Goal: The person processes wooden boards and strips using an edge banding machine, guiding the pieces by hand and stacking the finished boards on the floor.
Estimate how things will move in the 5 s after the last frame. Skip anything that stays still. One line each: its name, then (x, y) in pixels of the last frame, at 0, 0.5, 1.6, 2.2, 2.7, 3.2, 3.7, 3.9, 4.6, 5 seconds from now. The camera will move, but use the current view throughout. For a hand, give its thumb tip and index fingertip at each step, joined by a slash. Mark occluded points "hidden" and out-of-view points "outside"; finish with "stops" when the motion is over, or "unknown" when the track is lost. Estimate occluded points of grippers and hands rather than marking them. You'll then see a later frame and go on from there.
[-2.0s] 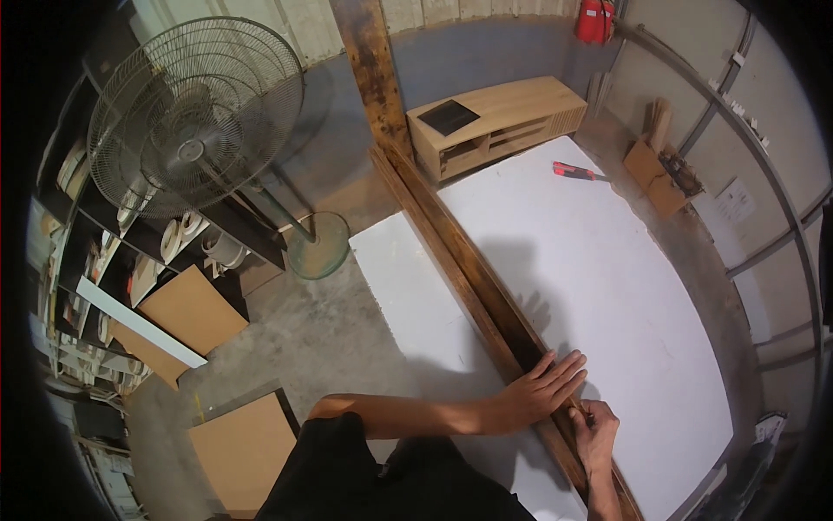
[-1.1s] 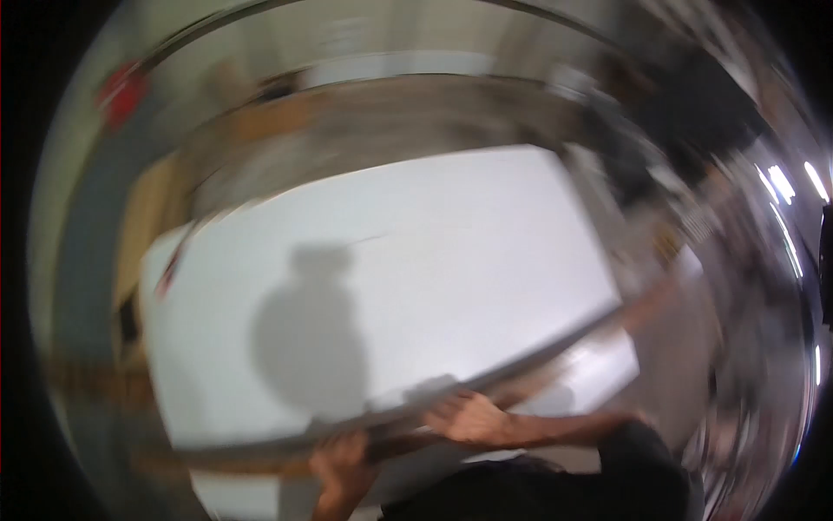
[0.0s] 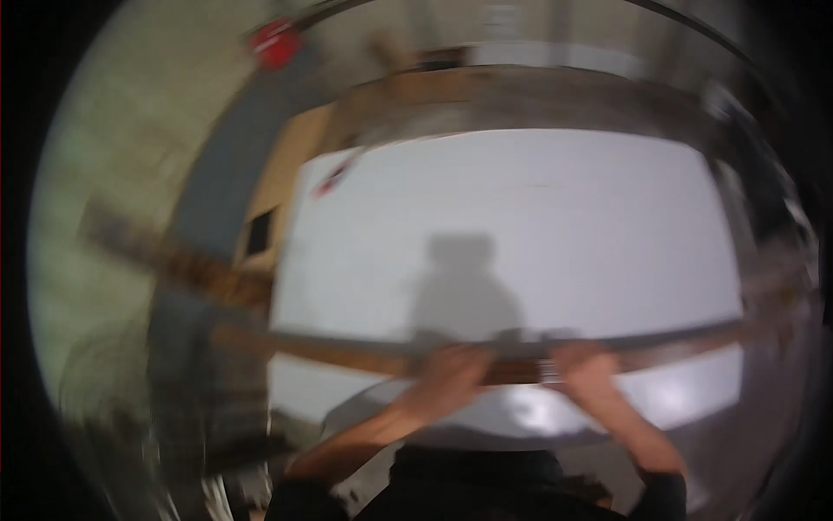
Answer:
bundle of brown wooden boards: (508, 366) (391, 327) outside outside outside outside outside outside outside outside
left hand: (490, 391)/(487, 361) (239, 354)/(213, 320) (300, 348)/(304, 316) (360, 371)/(378, 344) (464, 459)/(480, 438) outside/(544, 509) (561, 505)/(559, 493) (562, 506)/(561, 498) (566, 501)/(566, 488) (566, 500)/(564, 486)
right hand: (549, 383)/(561, 366) (589, 364)/(603, 340) (596, 413)/(578, 365) outside outside outside outside outside stops

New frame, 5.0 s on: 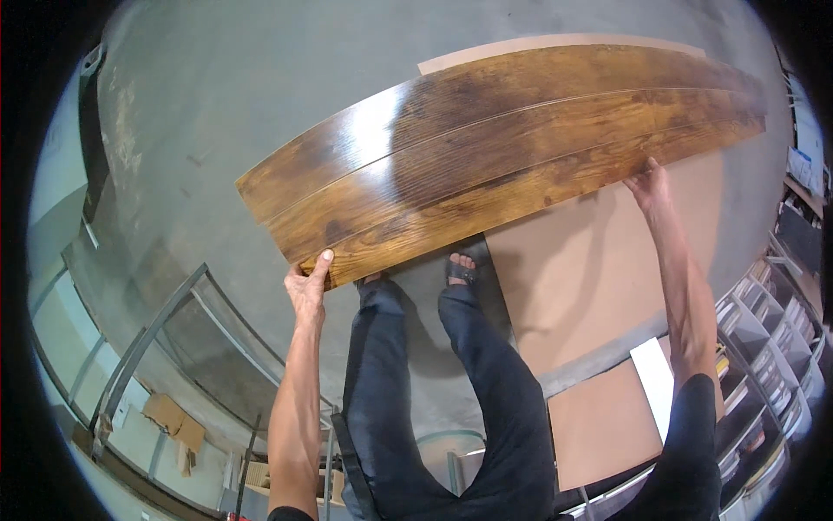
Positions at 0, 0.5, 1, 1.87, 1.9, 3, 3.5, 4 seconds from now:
bundle of brown wooden boards: (521, 193) (501, 207) (439, 239) (567, 264) stops
left hand: (329, 250)/(317, 251) (328, 247)/(314, 247) (340, 243)/(318, 234) outside outside (183, 513)/(182, 505) (140, 496)/(140, 489) (167, 500)/(166, 493)
right hand: (648, 157)/(633, 155) (590, 173)/(575, 167) (546, 192)/(530, 190) outside outside unknown

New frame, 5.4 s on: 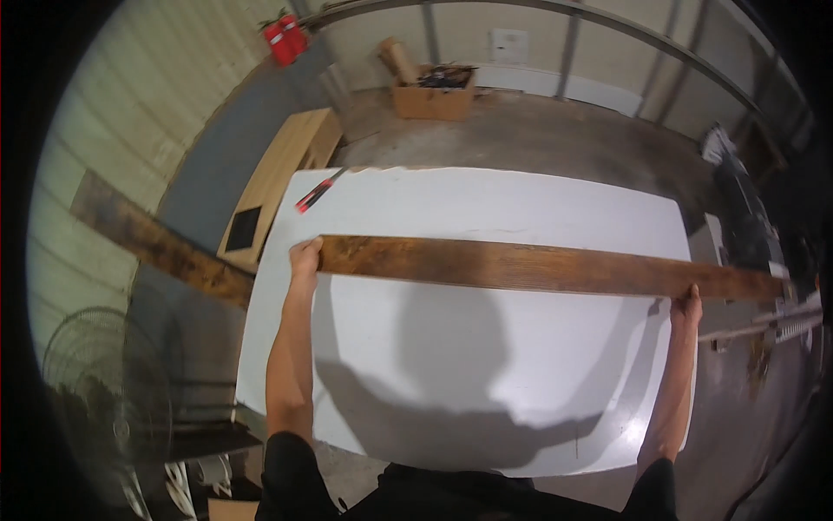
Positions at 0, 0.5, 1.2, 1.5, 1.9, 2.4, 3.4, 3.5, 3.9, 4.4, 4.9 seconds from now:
long brown wooden board: (534, 268) (458, 279) (349, 350) (362, 353) (360, 355) (579, 358) (703, 357) (691, 363) (672, 368) (662, 366) (679, 369)
left hand: (320, 238)/(323, 242) (259, 261)/(253, 271) (189, 320)/(201, 324) (203, 327)/(215, 330) (205, 333)/(218, 334) (222, 283)/(217, 282) (452, 366)/(457, 353) (458, 370)/(461, 356) (451, 373)/(432, 351) (450, 375)/(434, 351) (439, 368)/(438, 351)
right hand: (695, 285)/(690, 276) (636, 284)/(628, 277) (606, 324)/(585, 327) (571, 374)/(578, 340) (585, 359)/(579, 342) (546, 360)/(559, 349) (636, 356)/(639, 351) (629, 363)/(639, 357) (638, 370)/(647, 360) (633, 369)/(645, 356) (629, 368)/(642, 360)

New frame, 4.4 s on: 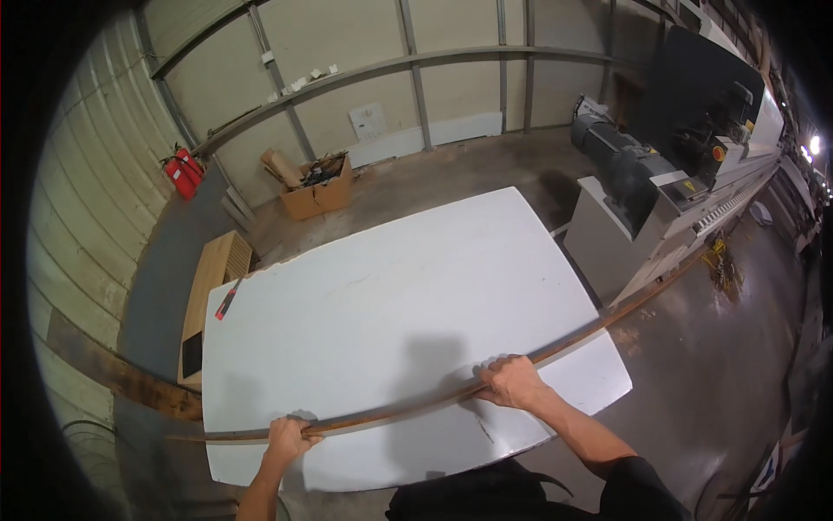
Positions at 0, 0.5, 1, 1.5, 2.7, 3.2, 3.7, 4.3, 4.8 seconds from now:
long brown wooden board: (462, 392) (475, 388) stops
left hand: (321, 440)/(308, 425) (312, 437)/(308, 424) (298, 424)/(303, 420) (296, 428)/(301, 420) stops
right hand: (478, 395)/(489, 378) (475, 396)/(486, 384) (469, 396)/(481, 385) (473, 394)/(478, 387) (465, 402)/(475, 388) stops

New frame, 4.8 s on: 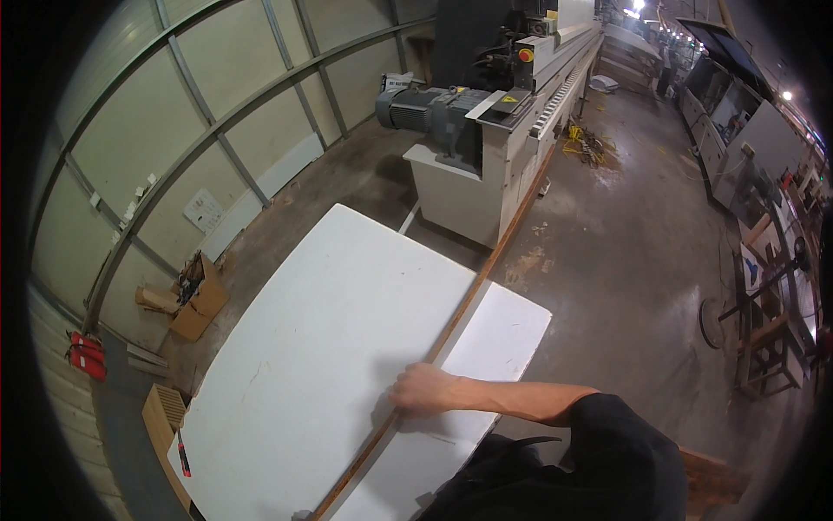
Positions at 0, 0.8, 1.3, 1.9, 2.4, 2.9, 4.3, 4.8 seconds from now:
long brown wooden board: (410, 392) (407, 409) (411, 398) (410, 400) (408, 411) (410, 406) (400, 454) (410, 435)
long brown wooden board: hidden hidden hidden (451, 136) (451, 136) (451, 136) (403, 214) (363, 248)
left hand: outside/(312, 517) outside/(316, 518) outside/(312, 517) outside/(311, 519) outside/(315, 516) outside/(315, 517) outside outside
right hand: (405, 409)/(406, 398) (411, 411)/(411, 396) (411, 414)/(409, 396) (408, 413)/(408, 397) (411, 412)/(412, 396) (411, 412)/(411, 396) (405, 192)/(405, 190) (363, 248)/(369, 245)

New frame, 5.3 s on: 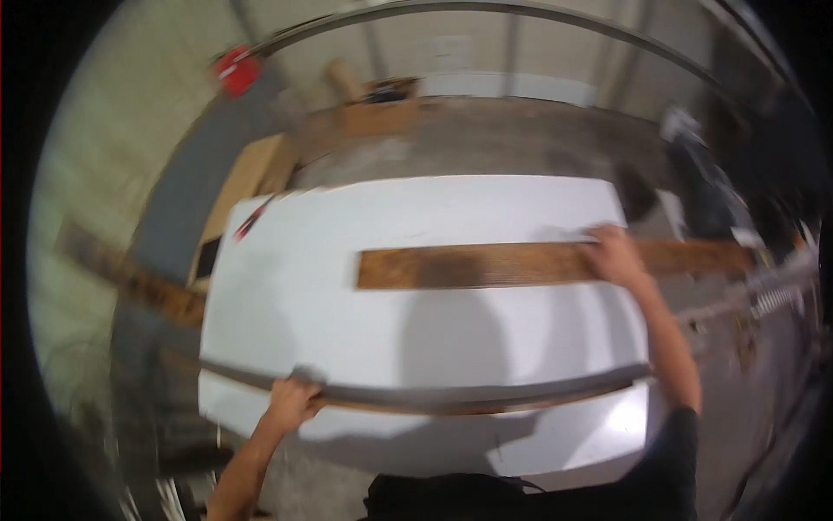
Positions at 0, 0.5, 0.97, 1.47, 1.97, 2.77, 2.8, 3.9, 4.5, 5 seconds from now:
long brown wooden board: (429, 402) (378, 398) (348, 390) (339, 388) (289, 380) (284, 387) (284, 388) (430, 401) (305, 386) (332, 404)
long brown wooden board: (579, 262) (529, 258) (454, 258) (367, 311) (261, 359) (238, 371) (239, 373) (320, 456) (150, 395) (170, 450)
left hand: (322, 403)/(314, 398) (321, 400)/(316, 395) (334, 397)/(325, 390) (339, 395)/(331, 390) (319, 384)/(313, 383) (320, 393)/(317, 383) (321, 395)/(317, 386) (212, 378)/(200, 341) (178, 346)/(175, 325) (175, 328)/(175, 305)
right hand: (587, 247)/(590, 236) (654, 240)/(656, 238) (606, 231)/(618, 237) (506, 285)/(525, 278) (413, 351)/(417, 340) (416, 394)/(396, 372) (415, 397)/(395, 374) (364, 413)/(380, 391) (384, 409)/(398, 399) (460, 438)/(437, 387)

